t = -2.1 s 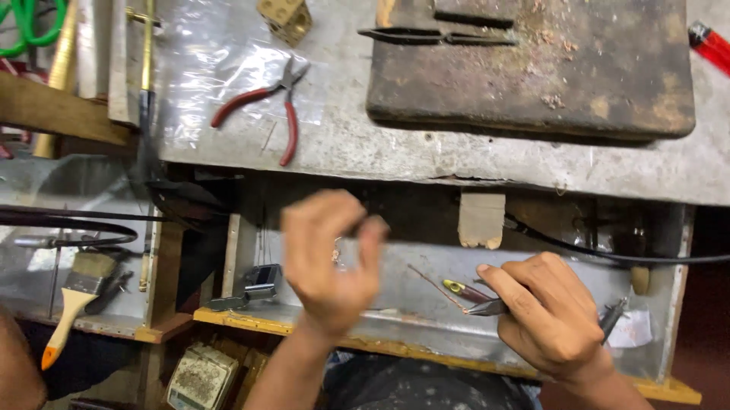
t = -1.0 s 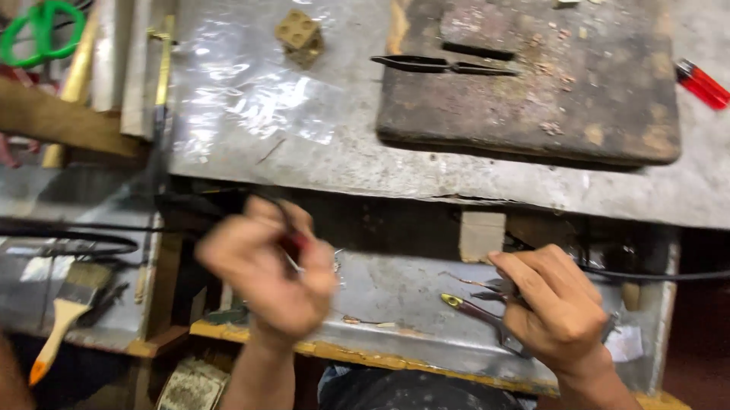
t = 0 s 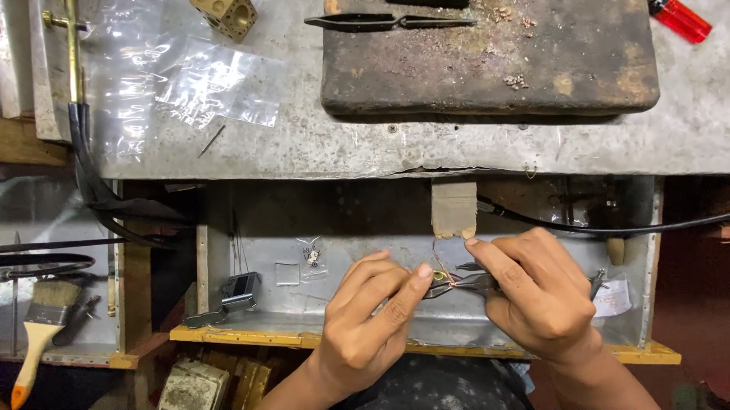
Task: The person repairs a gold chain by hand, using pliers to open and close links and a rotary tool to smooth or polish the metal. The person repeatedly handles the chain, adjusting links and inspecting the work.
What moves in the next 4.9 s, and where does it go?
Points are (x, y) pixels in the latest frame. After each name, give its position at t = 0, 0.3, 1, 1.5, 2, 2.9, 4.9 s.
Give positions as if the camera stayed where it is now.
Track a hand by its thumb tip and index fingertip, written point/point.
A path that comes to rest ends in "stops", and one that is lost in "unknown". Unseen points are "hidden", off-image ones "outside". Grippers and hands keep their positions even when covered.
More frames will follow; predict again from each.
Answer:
red-handled cutters: (429, 290) (432, 289) (437, 296) (437, 299) (374, 218) (298, 146) (298, 146)
gold chain: (444, 271) (447, 279) (445, 280) (448, 283) (442, 259) hidden (459, 297)
dark-handled needle-nose pliers: (479, 282) (478, 283) (482, 287) (484, 286) (501, 265) (485, 269) (473, 256)
left hand: (419, 288)/(427, 270) (417, 284)/(428, 268) (410, 296)/(430, 274) (407, 299)/(430, 275) (367, 223)/(365, 203) (439, 290)/(439, 278) unknown
right hand: (519, 260)/(472, 243) (521, 261)/(474, 244) (509, 254)/(476, 244) (519, 257)/(480, 243) (531, 264)/(492, 234) (470, 256)/(442, 250) (518, 307)/(497, 297)

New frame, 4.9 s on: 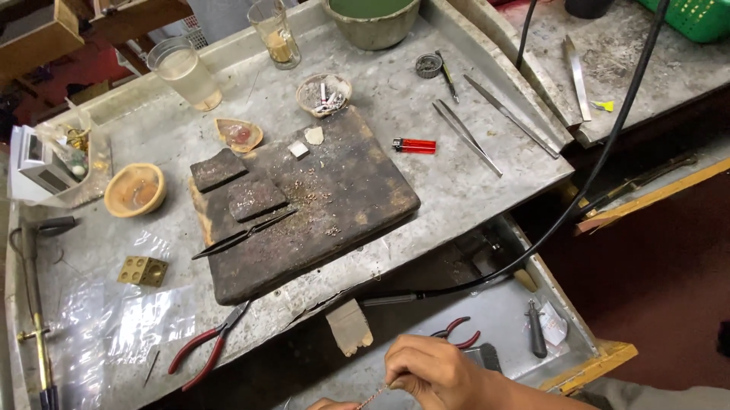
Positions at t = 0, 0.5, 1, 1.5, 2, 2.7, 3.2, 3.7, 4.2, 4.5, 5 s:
gold chain: (374, 395) (372, 369) (385, 365) hidden hidden hidden hidden (301, 395) stops
silver rotary tool handpiece: (390, 300) (390, 300) (390, 300) (390, 300) (390, 300) (390, 300) (393, 303) (367, 377) outside outside outside
black-handled chuck key: (536, 330) (536, 330) (536, 330) (536, 330) (536, 330) (514, 320) (416, 308) (431, 369) (399, 389) outside outside
right hand: (393, 383)/(391, 381) (423, 329)/(421, 332) (417, 337)/(422, 346) (401, 399)/(394, 395) (416, 393)/(425, 381) (517, 332)/(518, 303) (433, 305)/(434, 305) (423, 356)/(403, 344) (400, 395)/(389, 357) outside outside

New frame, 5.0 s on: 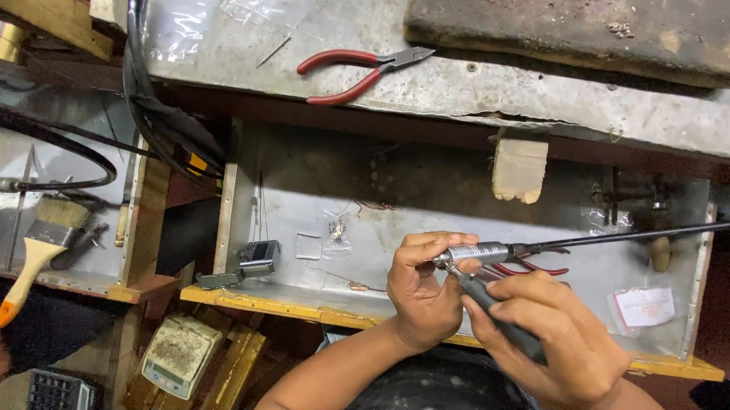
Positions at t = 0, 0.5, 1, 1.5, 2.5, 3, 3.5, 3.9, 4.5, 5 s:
silver rotary tool handpiece: (476, 254) (495, 283) (475, 256) (461, 254) (477, 259) (471, 260) (477, 244) (465, 249) stops
black-handled chuck key: (500, 312) (509, 301) (500, 262) (480, 263) (489, 268) (556, 258) (521, 264) (508, 267) (503, 275) (502, 272)
small dark bit case: (258, 259) (258, 259) (258, 259) (258, 259) (258, 259) (258, 259) (258, 259) (258, 259) (266, 266) (249, 222)
left hand: (459, 269)/(445, 246) (478, 284)/(480, 264) (456, 256)/(457, 239) (446, 260)/(444, 242) (455, 269)/(452, 247) (451, 261)/(447, 240) (355, 225)/(324, 205) (282, 264)/(180, 262) (278, 272)/(236, 224) (301, 255)/(260, 208)
right hand: (467, 311)/(499, 308) (596, 367)/(560, 377) (515, 289)/(500, 283) (495, 301)/(470, 275) (487, 292)/(497, 267) (555, 276)/(558, 247) (482, 254)/(510, 264) (468, 261)/(499, 264) (466, 267)/(498, 273) (468, 266)/(500, 272)

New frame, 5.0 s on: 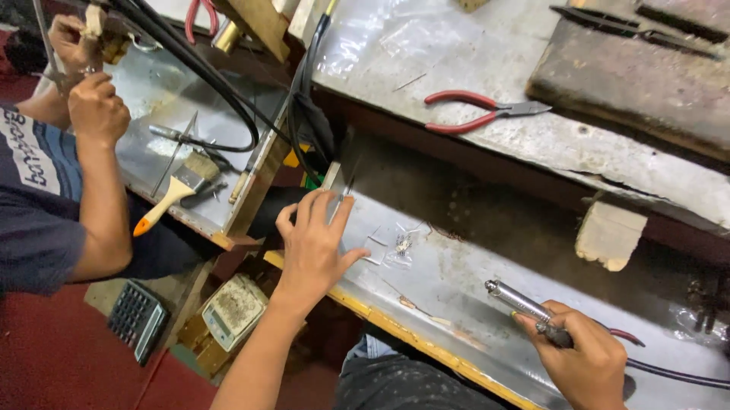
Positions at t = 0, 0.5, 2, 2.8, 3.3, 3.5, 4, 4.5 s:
silver rotary tool handpiece: (519, 302) (520, 300) (555, 321) (563, 325) (577, 313) (577, 313) (582, 316) (586, 324)
black-handled chuck key: (555, 335) (558, 335) (624, 383) (629, 387) (607, 347) (620, 366) (606, 356) (590, 346)
thin drill bit: (409, 82) (414, 80) (488, 282) (527, 293) (521, 295) (521, 298) (530, 304) (532, 310)
small dark bit case: (334, 212) (330, 251) stops
left hand: (366, 254)/(348, 203) (403, 83)/(398, 90) (484, 269)/(487, 267) (527, 300)/(525, 291) (540, 317)/(538, 294) (546, 324)/(540, 295) (550, 326)/(546, 302) (565, 331)/(561, 309)
right hand: (520, 317)/(553, 334) (522, 317)/(551, 332) (563, 330)/(595, 379) (563, 336)/(600, 384) (588, 353)/(591, 336) (635, 384)/(586, 332) (602, 380)/(580, 350) (577, 371)/(600, 389)

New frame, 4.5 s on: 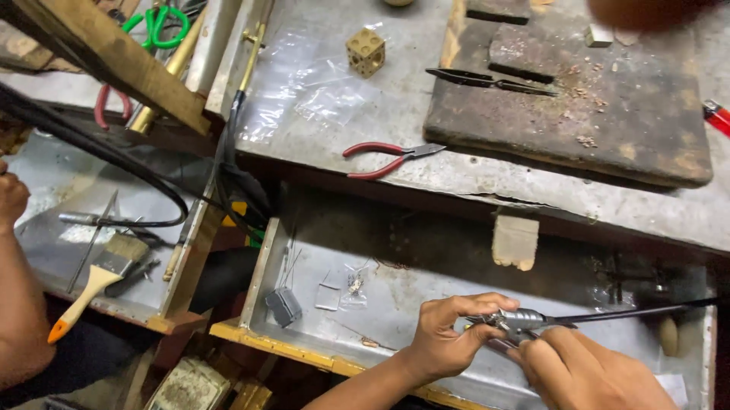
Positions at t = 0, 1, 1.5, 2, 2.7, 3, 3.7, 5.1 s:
gold chain: (392, 264) (392, 264) (392, 264) (392, 264) (392, 264) (392, 264) (399, 270) (450, 279)
silver rotary tool handpiece: (516, 319) (577, 293) (580, 296) (599, 300) (598, 296) (584, 330) (544, 323) (476, 252)
black-handled chuck key: (525, 337) (595, 329) (620, 356) (650, 357) (500, 348) (496, 354) (486, 368) (486, 368)
thin drill bit: (472, 318) hidden hidden hidden (573, 269) hidden hidden hidden
left hand: (502, 329)/(494, 310) (589, 317)/(579, 288) (593, 320)/(587, 291) (614, 324)/(611, 292) (603, 301)/(582, 263) (596, 350)/(575, 306) (395, 276)/(390, 267) (389, 267)/(389, 268)
right hand: (524, 363)/(544, 374) (600, 349)/(625, 339) (595, 352)/(637, 354) (636, 355)/(671, 351) (492, 360)/(488, 344) (636, 399)/(602, 278) (567, 322)/(543, 312) (532, 290)/(522, 283)

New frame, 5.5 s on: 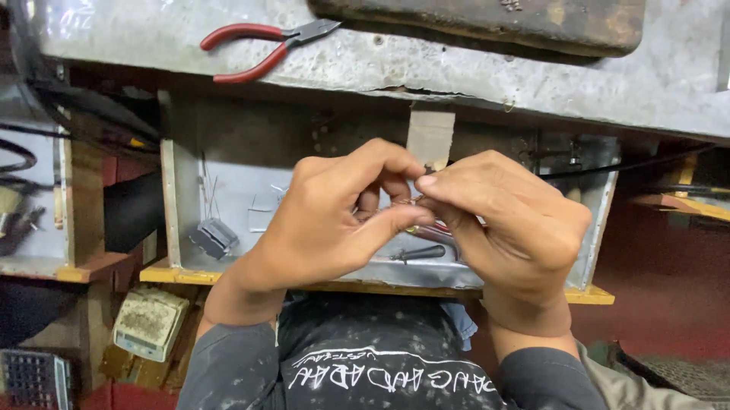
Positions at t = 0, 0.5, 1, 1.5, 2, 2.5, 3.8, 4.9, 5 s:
gold chain: (408, 203) (370, 194) (370, 194) (370, 201) (366, 197) (364, 196) (355, 193) (326, 199) (326, 203)
left hand: (430, 218)/(420, 180) (403, 192)/(413, 181) (405, 201)/(410, 203) (410, 204)/(410, 198) (404, 201)/(403, 197) (401, 197)/(402, 204) (396, 193)/(393, 204) (365, 191)/(358, 188) (361, 194)/(356, 188)
right hand: (420, 191)/(425, 185) (404, 189)/(439, 175) (402, 200)/(438, 179) (409, 200)/(438, 181) (406, 198)/(428, 184) (399, 199)/(422, 188) (406, 198)/(411, 194) (435, 188)/(428, 193) (435, 190)/(429, 194)

